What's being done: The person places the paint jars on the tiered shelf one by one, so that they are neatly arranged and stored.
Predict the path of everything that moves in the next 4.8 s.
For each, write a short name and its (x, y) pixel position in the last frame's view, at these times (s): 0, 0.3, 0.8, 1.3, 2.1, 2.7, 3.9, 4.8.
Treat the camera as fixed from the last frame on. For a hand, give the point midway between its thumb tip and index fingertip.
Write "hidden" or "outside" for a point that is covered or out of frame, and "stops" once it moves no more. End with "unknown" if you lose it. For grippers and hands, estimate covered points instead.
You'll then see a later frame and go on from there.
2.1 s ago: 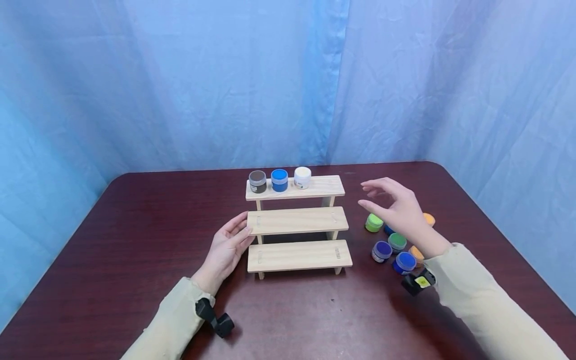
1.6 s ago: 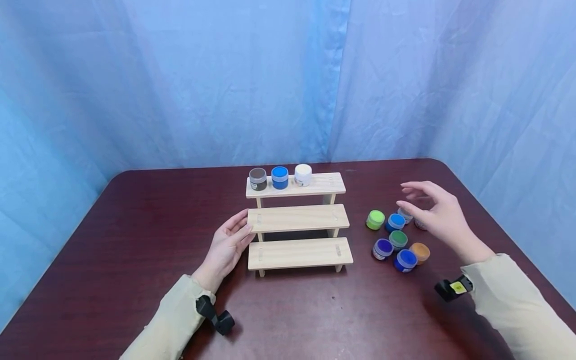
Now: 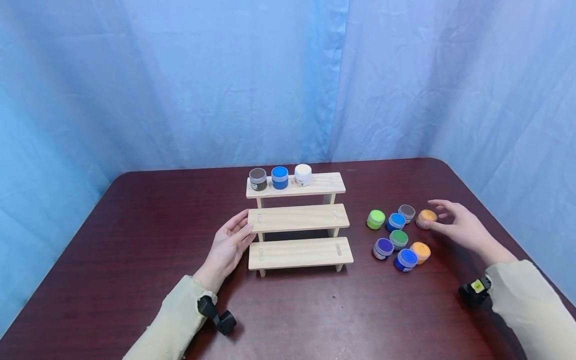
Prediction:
orange paint jar: (426, 219) (426, 219) (427, 219) (427, 219) (429, 218) (436, 212) (392, 191) (347, 173)
right hand: (427, 212) (424, 213) (421, 215) (421, 216) (425, 215) (435, 208) (393, 187) (347, 170)

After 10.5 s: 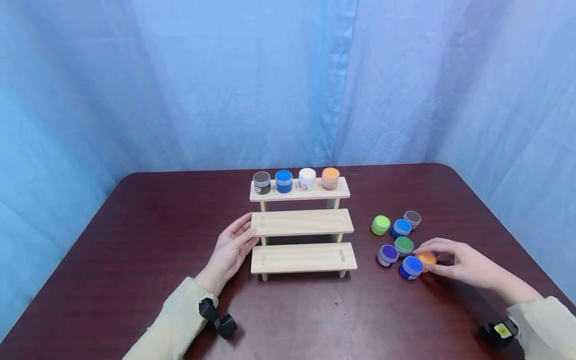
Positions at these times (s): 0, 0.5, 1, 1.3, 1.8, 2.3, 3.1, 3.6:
orange paint jar: (426, 261) (426, 262) (434, 257) (433, 252) (433, 251) (433, 251) (414, 202) (353, 192)
right hand: (421, 259) (423, 261) (433, 253) (430, 249) (429, 248) (428, 249) (415, 200) (356, 191)

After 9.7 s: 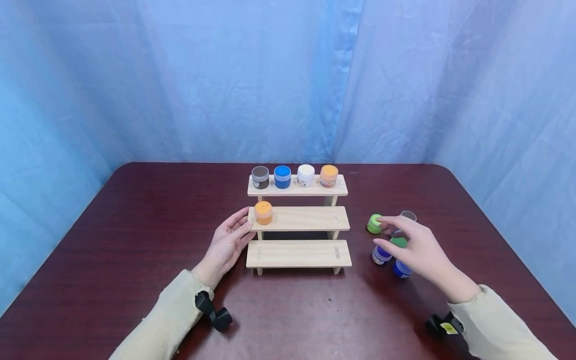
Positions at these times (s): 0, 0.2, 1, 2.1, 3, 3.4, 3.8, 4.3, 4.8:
dark blue paint jar: (402, 269) (402, 269) (402, 269) (405, 267) (405, 266) (411, 261) (409, 246) (386, 232) (365, 224)
right hand: (380, 232) (393, 233) (411, 245) (402, 262) (403, 263) (409, 256) (408, 243) (388, 232) (366, 222)

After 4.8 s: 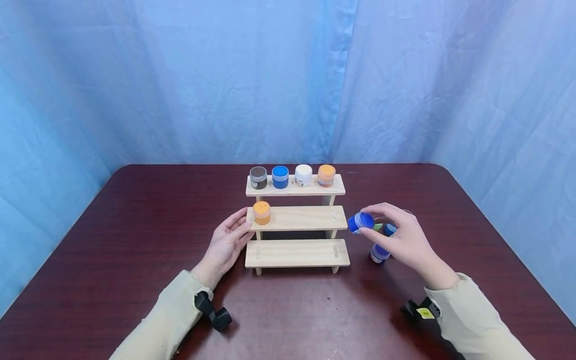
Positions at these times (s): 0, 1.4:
dark blue paint jar: (361, 222) (305, 207)
right hand: (364, 221) (306, 206)

